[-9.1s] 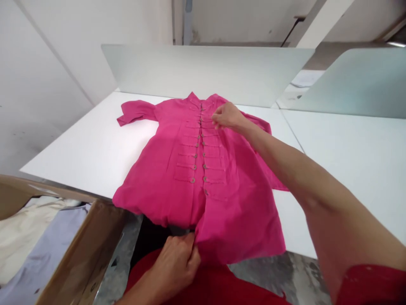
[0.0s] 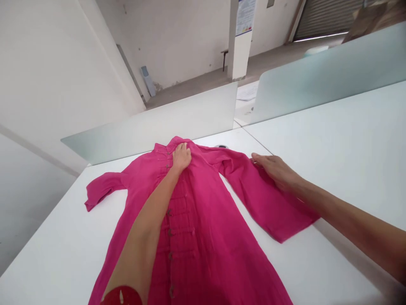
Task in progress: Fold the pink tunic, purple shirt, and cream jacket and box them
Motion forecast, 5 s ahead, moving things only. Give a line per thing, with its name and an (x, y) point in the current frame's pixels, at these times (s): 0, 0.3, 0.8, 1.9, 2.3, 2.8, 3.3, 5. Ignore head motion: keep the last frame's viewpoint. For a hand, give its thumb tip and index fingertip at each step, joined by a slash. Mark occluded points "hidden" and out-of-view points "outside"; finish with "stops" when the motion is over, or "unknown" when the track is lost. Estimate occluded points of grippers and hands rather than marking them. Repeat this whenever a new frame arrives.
pink tunic: (178, 219) (177, 219) (178, 221) (178, 217) (177, 212) (177, 211) (178, 210) (174, 214)
left hand: (189, 150)/(188, 144) (194, 150)/(189, 144) (195, 153)/(187, 145) (180, 139)/(186, 136) (182, 145)/(186, 146) (184, 141)/(181, 139) unknown

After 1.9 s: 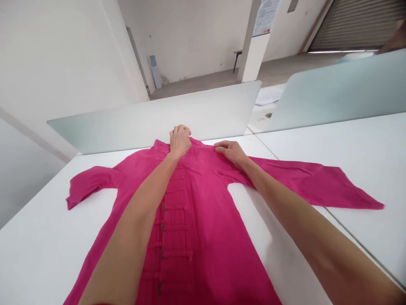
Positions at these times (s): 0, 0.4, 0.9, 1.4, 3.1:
left hand: (184, 138)/(190, 135) (185, 144)/(189, 145) (188, 141)/(185, 138) unknown
right hand: (216, 149)/(213, 148) (217, 152)/(218, 150) (223, 150)/(221, 149) (216, 147)/(219, 152) (330, 174)/(329, 174)

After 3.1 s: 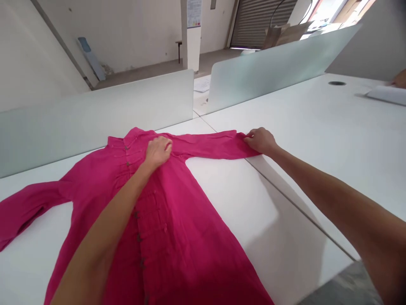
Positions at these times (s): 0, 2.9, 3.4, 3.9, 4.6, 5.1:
pink tunic: (143, 216) (159, 230) (165, 223) (156, 225) (139, 228) (141, 226)
left hand: (168, 145)/(171, 146) (90, 167)/(98, 174) unknown
right hand: (246, 139)/(246, 140) (109, 146)/(111, 144) (170, 161)/(169, 155) (173, 161)/(174, 156) (83, 199)/(82, 192) (73, 210)/(84, 190)

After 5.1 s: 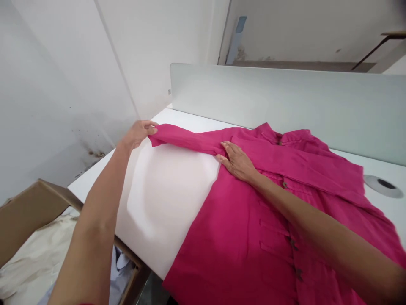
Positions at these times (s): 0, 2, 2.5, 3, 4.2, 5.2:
pink tunic: (282, 222) (285, 237) (275, 234) (273, 229) (287, 237) (262, 230)
left hand: (159, 131)/(160, 127) (160, 96)/(158, 92) (219, 33)/(219, 26) (325, 85)/(325, 75) (198, 57)/(197, 44) (178, 102)/(172, 96)
right hand: (217, 155)/(220, 145) (223, 150)/(226, 142) (227, 146)/(231, 135) (376, 189)/(367, 169) (292, 179)/(290, 172) (344, 176)/(342, 172)

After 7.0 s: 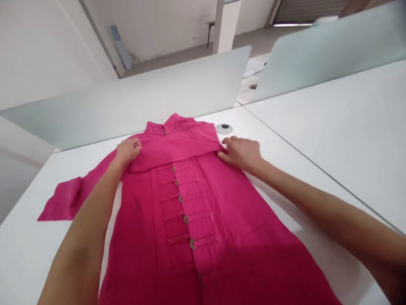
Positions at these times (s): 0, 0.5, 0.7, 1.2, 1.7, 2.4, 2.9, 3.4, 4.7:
pink tunic: (187, 212) (186, 213) (184, 214) (188, 212) (192, 204) (197, 209) (188, 225) (188, 220) (188, 212)
left hand: (138, 148)/(140, 148) (172, 146)/(168, 137) (174, 149)/(170, 139) (171, 154)/(166, 144) (101, 171)/(101, 164) (56, 196)/(56, 203) (45, 85)/(56, 93) (205, 129)/(201, 135) (140, 137)/(142, 141)

